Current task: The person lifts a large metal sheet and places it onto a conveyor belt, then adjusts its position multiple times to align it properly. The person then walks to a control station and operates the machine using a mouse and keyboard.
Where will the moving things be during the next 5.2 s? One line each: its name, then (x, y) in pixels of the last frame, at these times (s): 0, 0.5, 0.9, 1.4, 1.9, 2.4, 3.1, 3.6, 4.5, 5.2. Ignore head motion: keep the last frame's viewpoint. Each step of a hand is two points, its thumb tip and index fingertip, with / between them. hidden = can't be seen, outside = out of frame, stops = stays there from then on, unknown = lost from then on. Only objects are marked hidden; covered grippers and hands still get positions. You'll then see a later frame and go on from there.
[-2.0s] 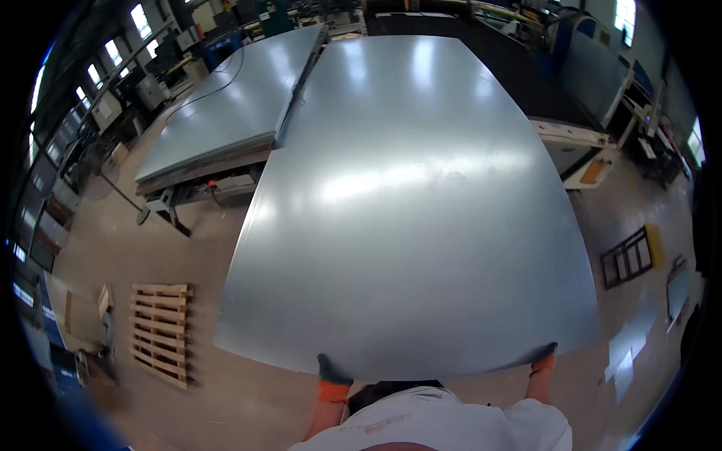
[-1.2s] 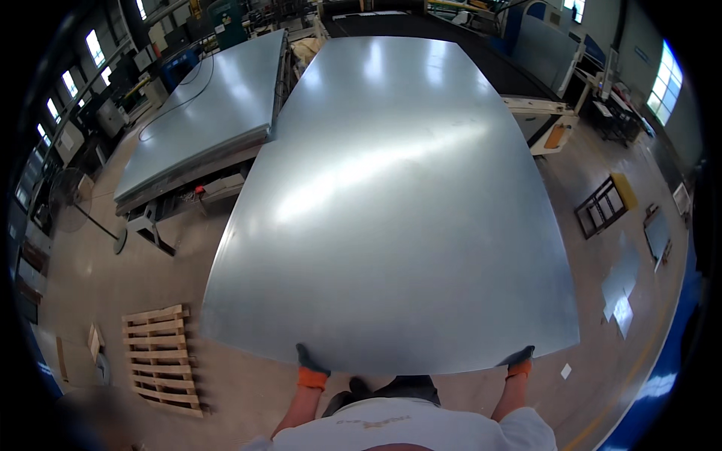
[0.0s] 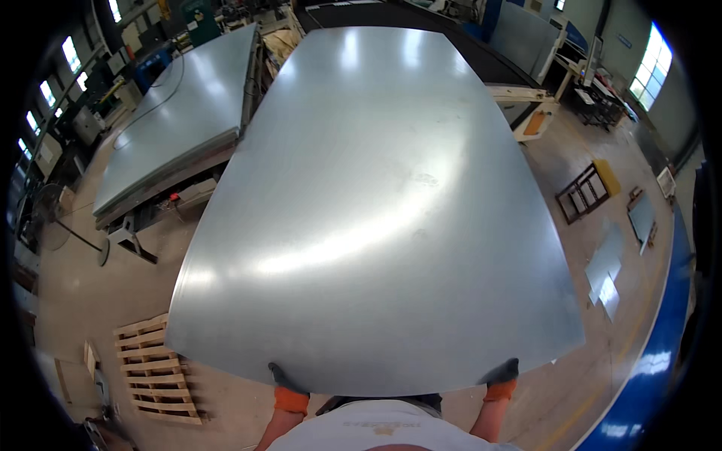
large galvanized metal sheet: (375, 178) (410, 169) (417, 167) (432, 171) (426, 163) (410, 152) (411, 152) (406, 152) (386, 135) (346, 130)
right hand: (517, 357)/(506, 350) (541, 330)/(537, 325) (548, 327)/(539, 322) (531, 329)/(518, 323) (521, 326)/(504, 316) (518, 320)/(499, 311) (519, 319)/(501, 311) (537, 309)/(522, 297) (512, 289)/(499, 280) (461, 304)/(444, 289)

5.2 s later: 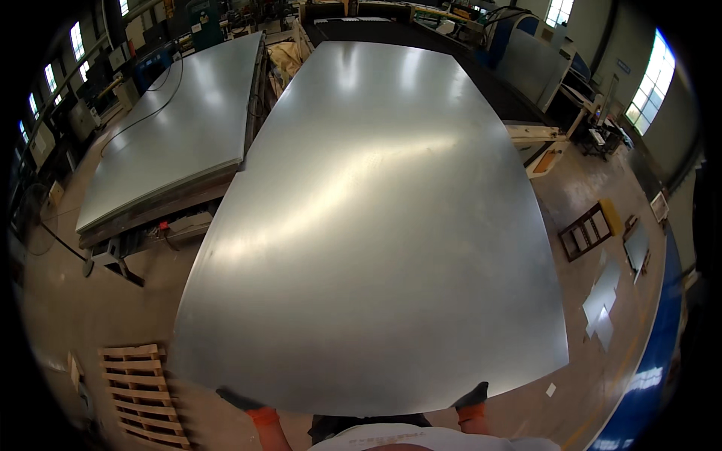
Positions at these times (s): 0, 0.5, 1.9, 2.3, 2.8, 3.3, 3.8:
large galvanized metal sheet: (381, 192) (387, 198) (414, 178) (400, 171) (388, 169) (422, 171) (426, 177)
left hand: (225, 393)/(235, 365) (251, 395)/(258, 370) (304, 370)/(318, 353) (298, 369)/(328, 355) (240, 299)/(237, 305) (235, 280)/(240, 286) (287, 300)/(287, 305)
right hand: (492, 380)/(472, 363) (501, 372)/(492, 362) (511, 346)/(503, 341) (477, 350)/(460, 346) (483, 360)/(465, 358) (474, 350)/(459, 343) (509, 343)/(501, 339)

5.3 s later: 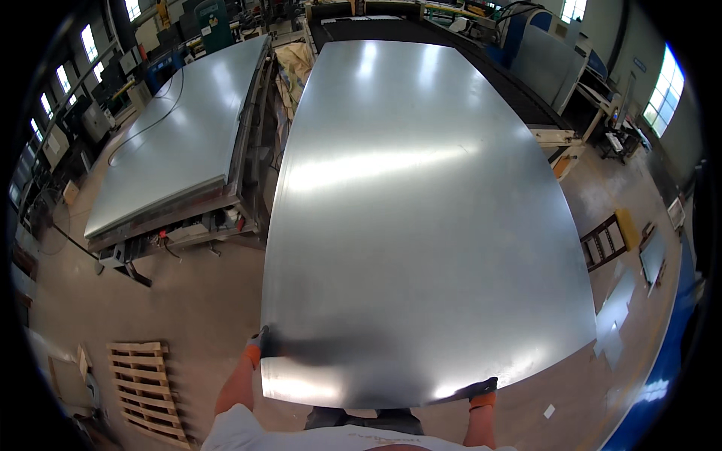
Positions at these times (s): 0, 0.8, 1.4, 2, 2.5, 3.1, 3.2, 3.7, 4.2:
large galvanized metal sheet: (408, 189) (368, 211) (385, 219) (386, 213) (399, 213) (419, 220) (430, 222) (439, 215) (483, 209)
left hand: (267, 332)/(265, 337) (216, 360)/(209, 360) (249, 395)/(242, 398) (253, 395)/(249, 402) (250, 394)/(241, 398) (260, 398)/(253, 406) (268, 394)/(262, 401) (317, 401)/(315, 409) (373, 400)/(364, 411)
right hand: (493, 376)/(482, 374) (448, 389)/(436, 387) (464, 399)/(451, 394) (468, 400)/(457, 395) (482, 397)/(468, 389) (488, 387)/(479, 381) (496, 387)/(486, 383) (530, 370)/(520, 372) (548, 350)/(538, 355)

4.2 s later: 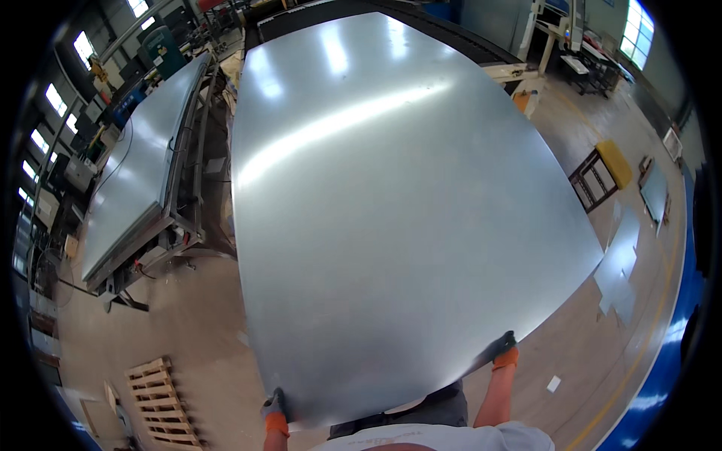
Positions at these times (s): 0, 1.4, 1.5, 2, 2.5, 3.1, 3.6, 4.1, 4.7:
large galvanized metal sheet: (378, 171) (399, 148) (397, 149) (360, 165) (330, 173) (321, 168) (328, 168) (349, 161) (362, 150)
left hand: (281, 388)/(280, 398) (321, 385)/(319, 396) (329, 387)/(323, 398) (298, 388)/(299, 398) (229, 370)/(228, 377) (225, 366)/(225, 375) (224, 381)/(222, 391) (245, 373)/(243, 381) (251, 369)/(249, 379)
right hand: (514, 331)/(502, 337) (536, 305)/(522, 308) (537, 299)/(522, 299) (522, 318)/(506, 322) (450, 359)/(433, 353) (467, 359)/(448, 356) (487, 356)/(475, 358) (490, 338)/(481, 334) (501, 338)/(488, 338)

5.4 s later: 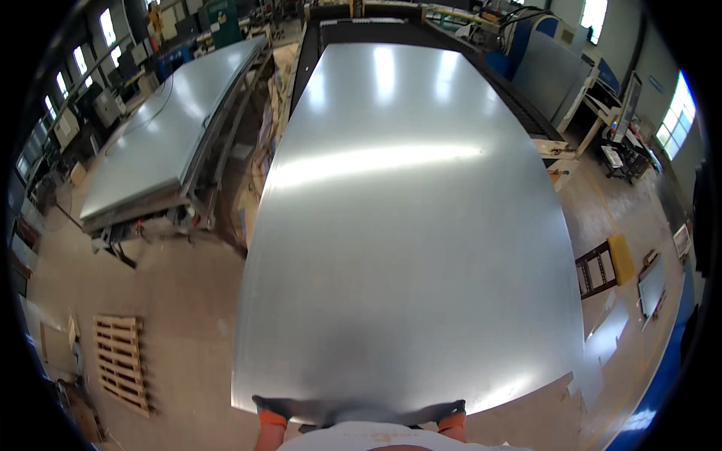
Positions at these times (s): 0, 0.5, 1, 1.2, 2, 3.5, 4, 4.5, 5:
large galvanized metal sheet: (402, 197) (419, 200) (404, 203) (418, 197) (452, 198) (458, 174) (468, 151) (463, 149) (479, 154)
left hand: (253, 392)/(273, 381) (257, 388)/(280, 381) (264, 377)/(280, 369) (261, 368)/(276, 360) (296, 372)/(312, 361) (340, 367)/(358, 356) (359, 338)/(372, 329) (365, 342)/(378, 324) (383, 339)/(398, 324)
right hand: (467, 396)/(457, 393) (473, 396)/(463, 392) (489, 375)/(478, 367) (516, 372)/(503, 358) (516, 360)/(503, 349) (536, 328)/(523, 323) (542, 305)/(529, 299) (538, 300)/(522, 293) (562, 304)/(548, 295)

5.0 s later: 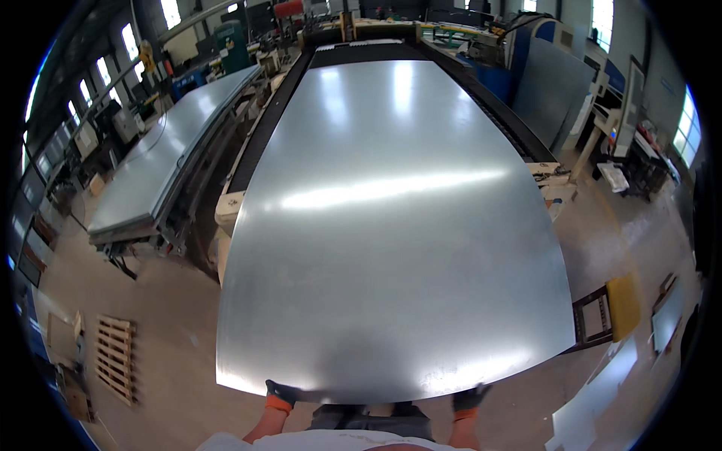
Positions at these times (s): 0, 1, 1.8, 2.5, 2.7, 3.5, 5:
large galvanized metal sheet: (386, 194) (380, 187) (384, 178) (380, 165) (380, 157) (376, 154) (376, 141)
left hand: (264, 378)/(282, 368) (268, 376)/(282, 376) (248, 369)/(258, 362) (276, 339)/(290, 334) (286, 338)/(298, 331) (299, 333)/(315, 326) (277, 321)/(291, 309)
right hand: (492, 381)/(476, 367) (514, 352)/(500, 346) (549, 338)/(539, 341) (490, 325)/(492, 327) (514, 309)/(504, 305) (495, 313)/(492, 309) (501, 300)/(491, 297)

